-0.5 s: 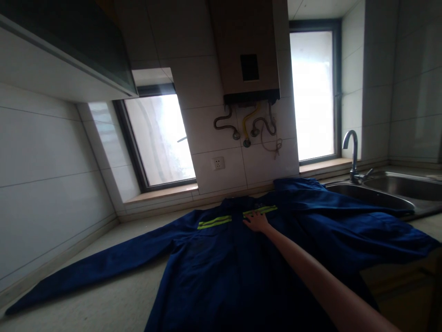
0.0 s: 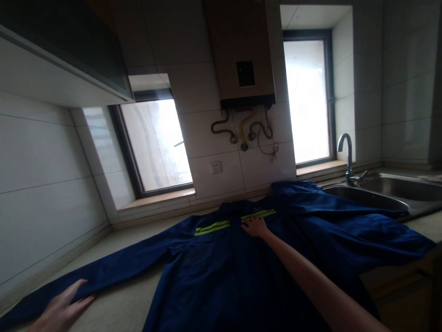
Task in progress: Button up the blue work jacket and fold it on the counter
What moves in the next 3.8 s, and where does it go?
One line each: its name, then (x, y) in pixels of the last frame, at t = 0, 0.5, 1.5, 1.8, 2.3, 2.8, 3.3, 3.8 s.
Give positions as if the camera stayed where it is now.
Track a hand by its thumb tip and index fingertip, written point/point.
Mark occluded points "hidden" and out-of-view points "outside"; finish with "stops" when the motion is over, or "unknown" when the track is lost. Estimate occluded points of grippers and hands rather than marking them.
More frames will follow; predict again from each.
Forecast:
right hand: (241, 226)/(244, 219) (242, 226)/(244, 219) (246, 222)/(245, 226) (265, 261)/(250, 256) (274, 273)/(258, 275) (279, 272)/(261, 266) (278, 257)/(271, 261) (282, 262)/(276, 264)

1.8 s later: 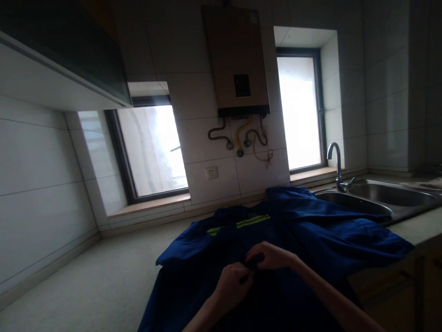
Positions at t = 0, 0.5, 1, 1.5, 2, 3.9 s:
left hand: (250, 271)/(253, 281) (191, 256)/(193, 247) (187, 258)/(187, 250) (273, 302)/(261, 271) (272, 301)/(269, 276) (193, 259)/(193, 249)
right hand: (259, 266)/(245, 262) (268, 278)/(252, 280) (273, 276)/(256, 271) (272, 261)/(266, 266) (276, 266)/(270, 269) (276, 262)/(269, 263)

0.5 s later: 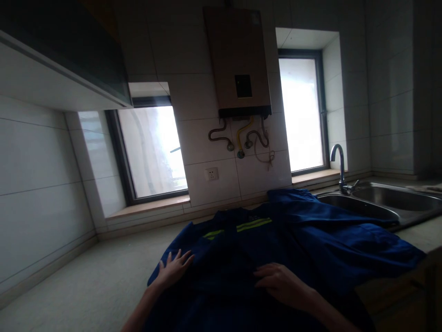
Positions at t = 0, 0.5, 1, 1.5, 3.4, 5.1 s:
left hand: (189, 262)/(191, 252) (185, 264)/(185, 255) (276, 316)/(263, 281) (275, 316)/(271, 286) (190, 265)/(191, 254) (196, 266)/(196, 256)
right hand: (270, 289)/(253, 291) (275, 287)/(257, 281) (274, 270)/(268, 275) (279, 276)/(272, 279) (279, 271)/(271, 272) (352, 189)/(350, 191)

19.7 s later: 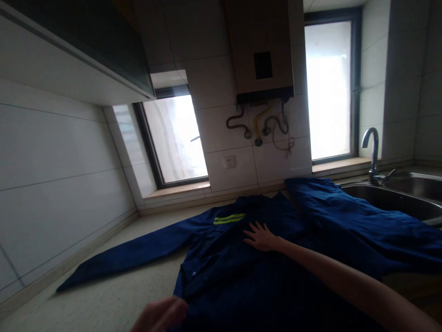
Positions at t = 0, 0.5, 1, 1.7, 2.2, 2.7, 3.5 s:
blue work jacket with yellow stripes: (256, 260) (255, 256) (255, 253) (257, 254) (259, 247) (261, 252) (261, 257)
right hand: (245, 240)/(243, 231) (245, 240)/(243, 231) (245, 237)/(244, 226) (229, 179)/(226, 168) (232, 148)/(225, 134) (301, 204)/(298, 206) (326, 238)/(315, 240)

